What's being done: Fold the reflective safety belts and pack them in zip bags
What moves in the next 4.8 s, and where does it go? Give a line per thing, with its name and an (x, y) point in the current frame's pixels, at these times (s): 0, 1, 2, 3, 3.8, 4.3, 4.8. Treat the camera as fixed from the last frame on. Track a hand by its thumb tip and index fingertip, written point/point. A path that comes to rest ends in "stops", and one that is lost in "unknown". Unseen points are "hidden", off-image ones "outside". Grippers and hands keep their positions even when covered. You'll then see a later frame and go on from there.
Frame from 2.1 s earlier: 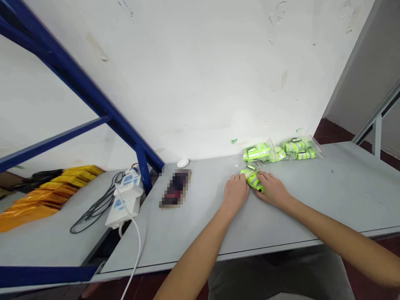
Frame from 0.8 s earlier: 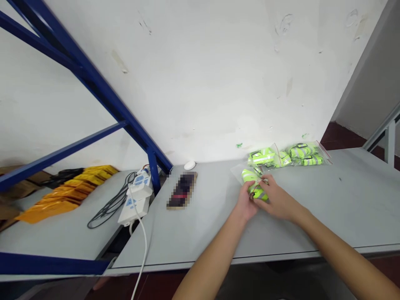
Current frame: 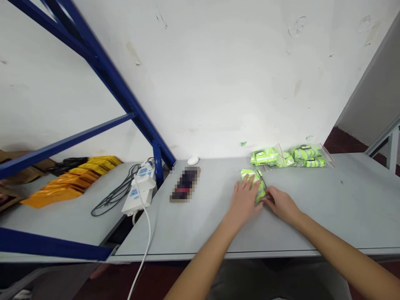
zip bag with neon reflective belt: (254, 185) (251, 183) (251, 182) (260, 189) (263, 193) (265, 188) (263, 189)
left hand: (260, 203)/(261, 184) (240, 202)/(252, 199) (242, 204)/(251, 186) (250, 186)/(251, 180) (270, 195)/(262, 170) (274, 203)/(263, 172) (272, 201)/(262, 174)
right hand: (266, 199)/(267, 199) (264, 185)/(259, 177) (267, 197)/(265, 202) (270, 172)/(268, 173) (276, 171)/(277, 167) (271, 194)/(272, 186) (263, 206)/(255, 192)

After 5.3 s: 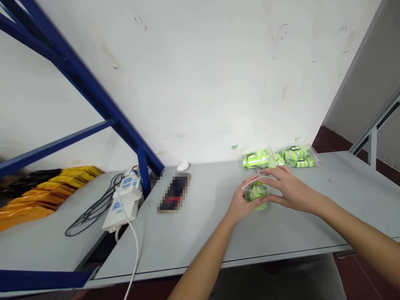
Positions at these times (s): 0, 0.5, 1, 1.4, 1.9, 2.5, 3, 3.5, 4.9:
left hand: (264, 198)/(260, 179) (262, 192)/(260, 187) (253, 183)/(256, 178) (248, 178)/(252, 179) (247, 178)/(250, 179) (255, 181)/(257, 182) (247, 178)/(249, 179) (242, 176)/(244, 178) (247, 183)/(248, 184)
right hand: (265, 197)/(257, 184) (270, 186)/(269, 181) (269, 176)/(271, 180) (265, 176)/(266, 179) (262, 178)/(263, 180) (260, 181)/(260, 181) (257, 180)/(259, 180) (261, 178)/(263, 179) (250, 185)/(252, 184)

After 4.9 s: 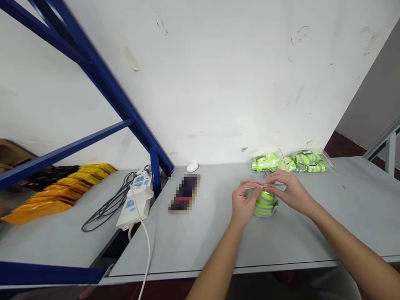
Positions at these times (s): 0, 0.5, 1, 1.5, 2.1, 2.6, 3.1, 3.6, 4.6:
zip bag with neon reflective belt: (265, 202) (264, 199) (267, 192) (272, 193) (272, 195) (274, 201) (270, 197) (269, 199) (300, 156)
left hand: (262, 186)/(263, 187) (261, 186)/(263, 187) (256, 182)/(252, 171) (272, 194)/(265, 182) (274, 204)/(269, 185) (277, 212)/(272, 186) (256, 192)/(251, 182) (254, 193)/(252, 185) (266, 167)/(261, 155)
right hand: (265, 188)/(266, 187) (265, 187)/(267, 188) (278, 176)/(284, 183) (275, 193)/(267, 180) (273, 200)/(267, 185) (274, 215)/(269, 188) (263, 214)/(262, 182) (261, 212)/(260, 192) (301, 165)/(298, 147)

